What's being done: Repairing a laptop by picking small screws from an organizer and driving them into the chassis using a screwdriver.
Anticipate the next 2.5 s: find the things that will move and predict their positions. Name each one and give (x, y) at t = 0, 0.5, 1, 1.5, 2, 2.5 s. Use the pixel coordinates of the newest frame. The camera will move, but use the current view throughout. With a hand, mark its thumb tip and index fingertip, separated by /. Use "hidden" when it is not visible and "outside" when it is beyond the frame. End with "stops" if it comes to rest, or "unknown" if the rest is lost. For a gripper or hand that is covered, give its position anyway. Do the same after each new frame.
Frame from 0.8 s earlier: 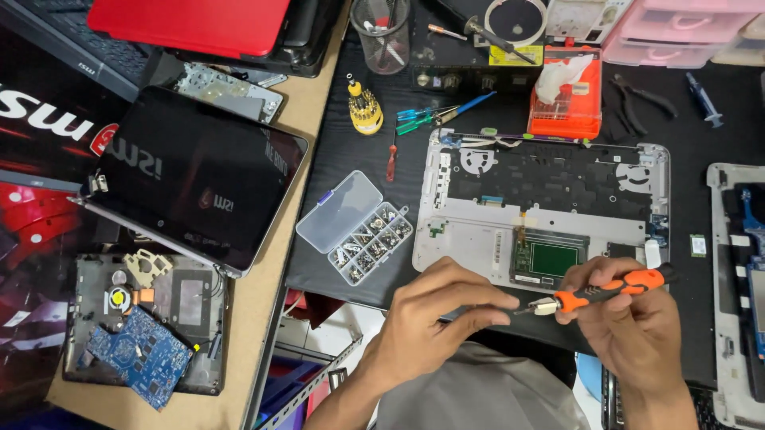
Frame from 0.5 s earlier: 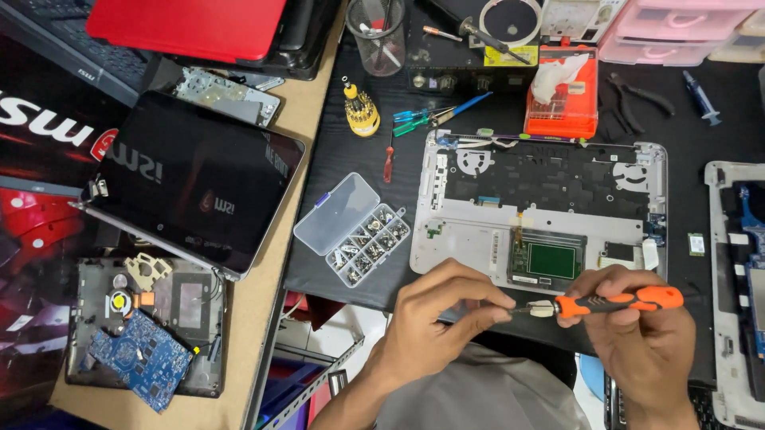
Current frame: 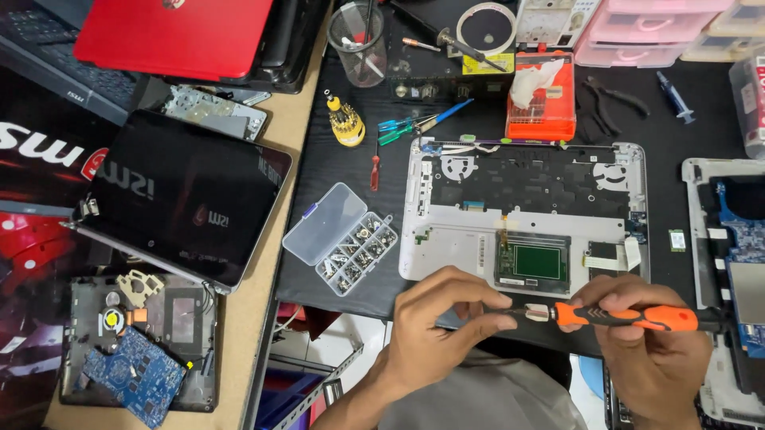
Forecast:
orange and black screwdriver: (619, 317) (635, 325) (638, 326) (631, 343) (636, 315) (546, 217)
tiny screw: (506, 312) (523, 307) (523, 303) (515, 294) hidden hidden
left hand: (510, 318)/(505, 300) (522, 307)/(521, 297) (523, 304)/(519, 296) (523, 297)/(518, 290) (522, 280)/(523, 254) (509, 275)/(502, 241)
right hand: (622, 322)/(606, 303) (641, 323)/(626, 306) (641, 326)/(630, 305) (631, 343)/(624, 322) (637, 318)/(626, 309) (539, 221)/(529, 216)

